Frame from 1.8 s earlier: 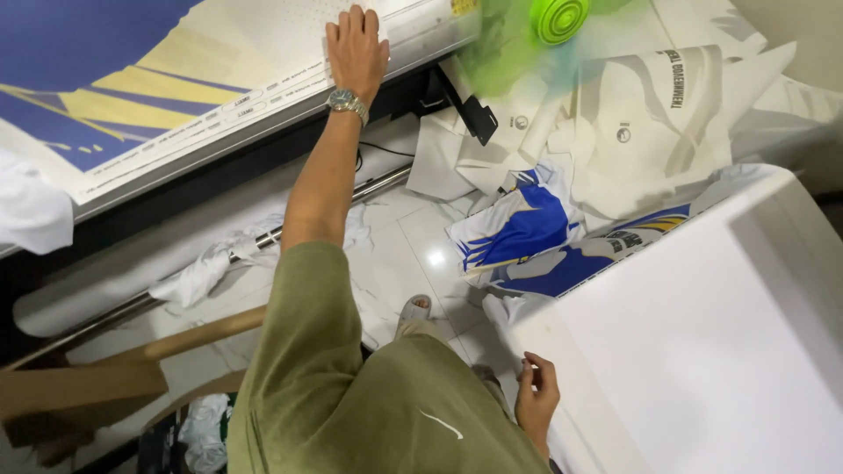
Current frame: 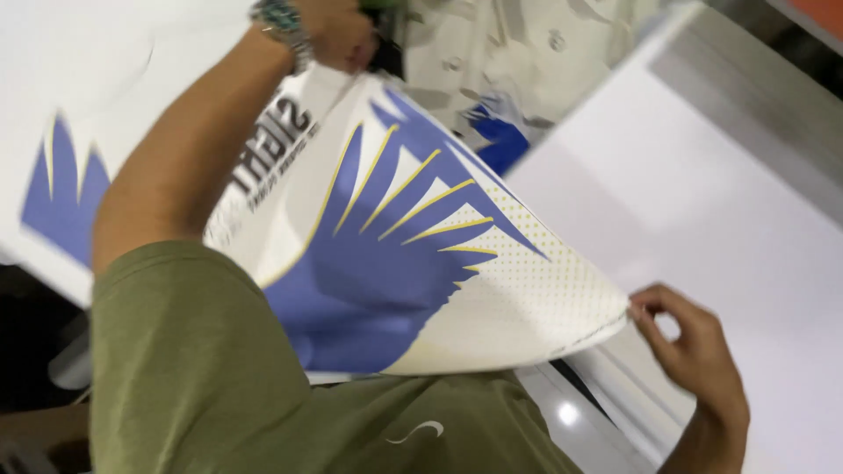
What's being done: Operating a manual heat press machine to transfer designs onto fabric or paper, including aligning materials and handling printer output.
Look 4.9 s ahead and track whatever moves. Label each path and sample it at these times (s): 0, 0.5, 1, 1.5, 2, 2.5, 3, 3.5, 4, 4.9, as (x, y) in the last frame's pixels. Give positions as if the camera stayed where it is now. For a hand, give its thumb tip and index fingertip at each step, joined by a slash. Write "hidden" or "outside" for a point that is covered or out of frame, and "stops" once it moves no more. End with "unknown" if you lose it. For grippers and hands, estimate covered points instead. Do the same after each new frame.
blue and yellow printed transfer sheet: (356, 244) (544, 292) (702, 332) (697, 259) (675, 238) (677, 197) (666, 198) (653, 231) (662, 220) (656, 232)

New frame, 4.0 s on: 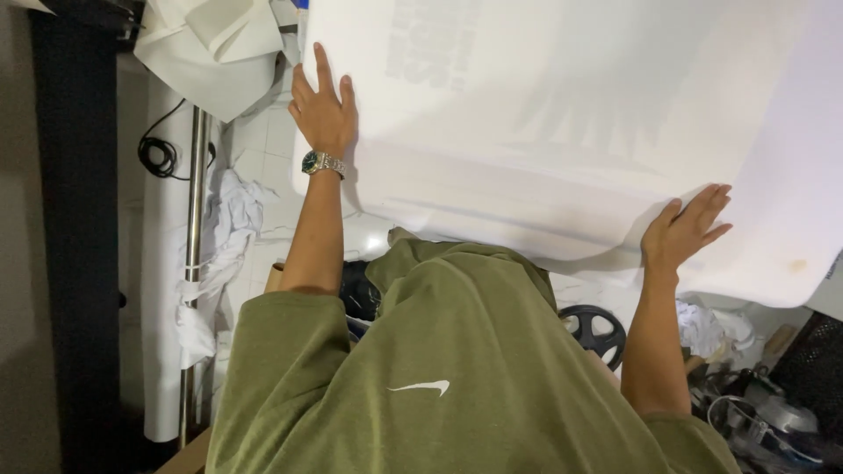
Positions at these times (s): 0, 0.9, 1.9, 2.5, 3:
blue and yellow printed transfer sheet: (527, 86) (527, 97) (539, 33) (548, 43) (554, 54)
left hand: (345, 74)/(317, 44) (352, 73)/(318, 46) (347, 72)/(321, 24) (347, 75)/(327, 32) (349, 62)/(323, 23)
right hand: (685, 198)/(722, 184) (701, 208)/(718, 193) (700, 199)/(716, 189) (699, 201)/(716, 193) (704, 196)/(712, 187)

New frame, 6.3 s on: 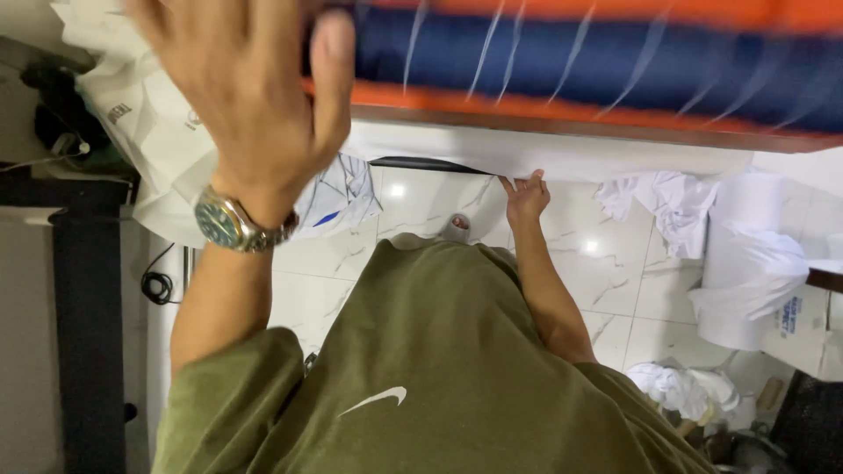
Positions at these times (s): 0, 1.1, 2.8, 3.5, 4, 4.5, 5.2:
white padded sliding press bed: (527, 151) (442, 177) stops
right hand: (542, 168)/(529, 177) (533, 187)/(537, 151) unknown

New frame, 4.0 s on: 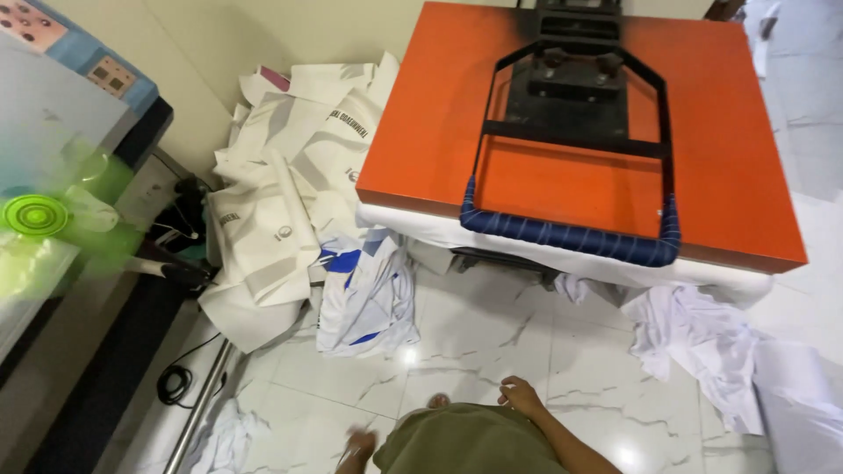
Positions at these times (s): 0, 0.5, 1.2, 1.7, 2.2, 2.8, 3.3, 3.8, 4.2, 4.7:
left hand: (381, 421)/(359, 419) (378, 430)/(373, 428) (463, 392)/(461, 394) (465, 382)/(457, 379) (418, 343)/(412, 332) (456, 384)/(447, 378) (446, 353)/(438, 344) (461, 342)/(462, 343) (453, 336)/(451, 341) (444, 340)/(444, 347)
right hand: (500, 389)/(497, 385) (483, 378)/(481, 384) (687, 422)/(666, 408) (558, 421)/(554, 421) (504, 362)/(503, 362) (576, 404)/(570, 398) (589, 348)/(581, 340) (619, 301)/(594, 302) (630, 212)/(624, 207) (603, 217)/(602, 223)

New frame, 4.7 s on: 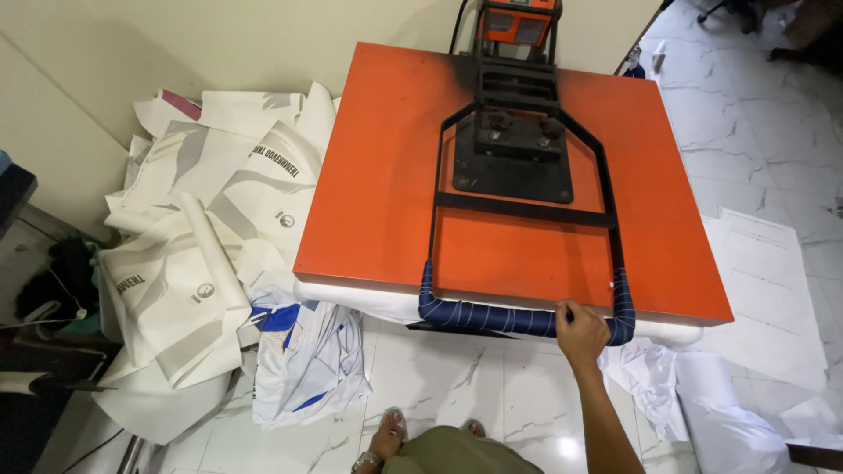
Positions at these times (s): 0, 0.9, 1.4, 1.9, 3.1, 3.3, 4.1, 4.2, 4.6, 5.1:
left hand: (406, 423)/(405, 427) (381, 422)/(382, 427) (460, 406)/(451, 402) (503, 300)/(497, 286) (485, 295)/(460, 320) (487, 298)/(465, 319) stops
right hand: (563, 303)/(561, 307) (563, 304)/(562, 309) (564, 312)/(560, 312) (556, 312)/(553, 315) (560, 307)/(554, 311) (582, 301)/(588, 280) (607, 295)/(605, 265) (612, 297)/(611, 262) (605, 294)/(578, 257) (592, 288)/(562, 279)

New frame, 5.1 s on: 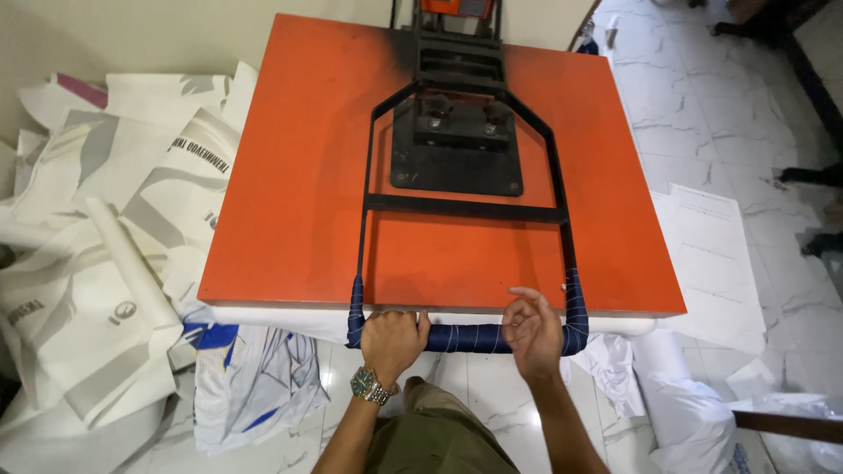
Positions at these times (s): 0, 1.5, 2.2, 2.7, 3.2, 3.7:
right hand: (545, 299)/(513, 289) (485, 307)/(487, 307) stops

